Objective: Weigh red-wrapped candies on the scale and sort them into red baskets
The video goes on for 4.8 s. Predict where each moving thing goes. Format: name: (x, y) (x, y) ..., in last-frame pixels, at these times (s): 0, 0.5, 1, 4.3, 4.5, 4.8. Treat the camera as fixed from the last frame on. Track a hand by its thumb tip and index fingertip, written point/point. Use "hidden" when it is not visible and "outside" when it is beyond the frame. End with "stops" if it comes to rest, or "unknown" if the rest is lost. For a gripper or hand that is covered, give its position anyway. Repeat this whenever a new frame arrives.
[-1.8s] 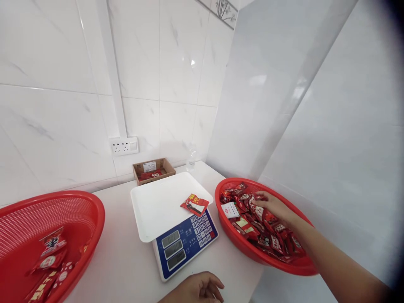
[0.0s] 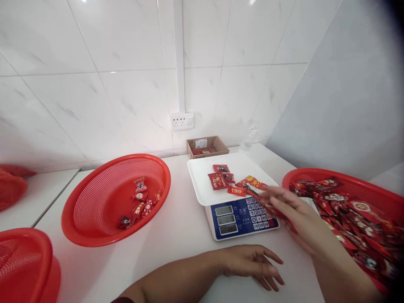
red candy with white label: (268, 207) (278, 272) (268, 246) (255, 240) (262, 230) (245, 177)
left hand: (276, 275)/(287, 267) (275, 260)/(279, 255) (266, 249)/(257, 239) (264, 246)/(267, 258) (257, 237)/(265, 254) (264, 246)/(268, 256)
right hand: (270, 196)/(262, 189) (270, 254)/(254, 240) (269, 247)/(261, 240) unknown

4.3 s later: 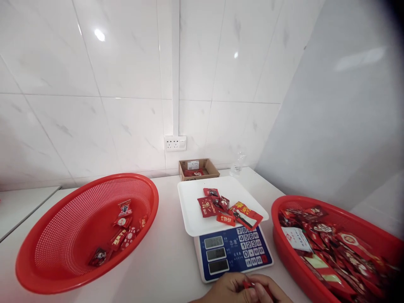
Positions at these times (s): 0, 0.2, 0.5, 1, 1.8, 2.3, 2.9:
dark red square packet with gold print: (207, 206) (207, 206) (207, 206) (207, 206) (207, 206) (207, 206) (213, 215)
dark red candy packet: (223, 203) (223, 203) (223, 203) (214, 207) (261, 201) hidden hidden
red candy with white label: (248, 285) (255, 272) (235, 206) (230, 205) (223, 203) stops
left hand: (257, 294)/outside (249, 282)/outside (256, 295)/outside (256, 300)/outside (262, 302)/outside outside (220, 217)/(209, 198)

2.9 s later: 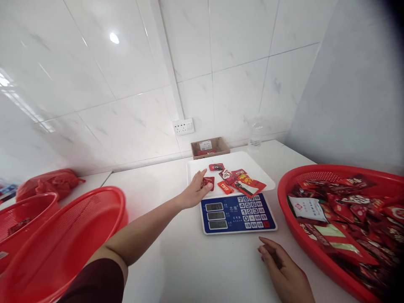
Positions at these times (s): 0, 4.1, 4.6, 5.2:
small orange-red candy: (225, 187) (229, 172) (158, 166) hidden
left hand: (212, 184)/(207, 170) (235, 171)/(226, 170) (166, 165)/(160, 169) (210, 220)/(211, 206)

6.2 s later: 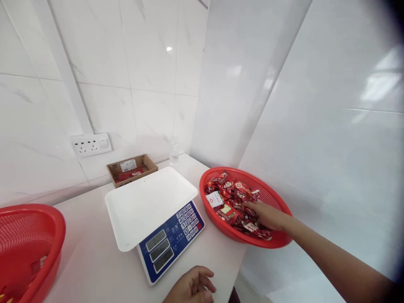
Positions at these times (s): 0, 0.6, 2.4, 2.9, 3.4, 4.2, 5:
red and white patterned candy: hidden hidden (171, 183) (162, 196) (139, 204) stops
left hand: (210, 293)/(213, 278) outside/(214, 282) unknown

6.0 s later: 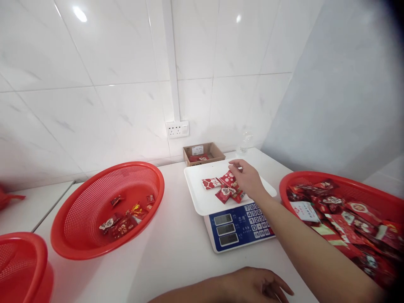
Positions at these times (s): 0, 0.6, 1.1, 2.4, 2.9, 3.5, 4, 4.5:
small orange-red candy: hidden hidden hidden (376, 237) (237, 184) (197, 192) stops
left hand: outside/(300, 302) outside/(298, 299) outside/(297, 300) outside/(292, 295) unknown
right hand: (231, 165)/(228, 164) (273, 221)/(268, 213) (277, 256)/(273, 250) (396, 249)/(373, 240) (263, 201)/(254, 184) (267, 255)/(268, 264) (269, 258)/(269, 264) (275, 264)/(272, 267)

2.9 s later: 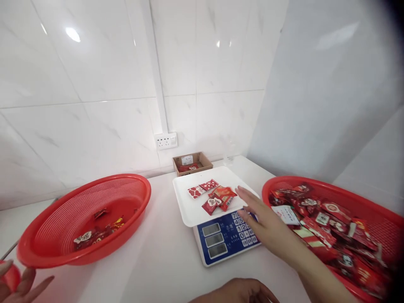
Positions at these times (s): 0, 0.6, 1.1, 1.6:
small orange-red candy: (223, 192) (186, 203) stops
right hand: (243, 208)/(237, 191) (255, 264)/(258, 273) (257, 267)/(257, 274) (262, 272)/(260, 277)

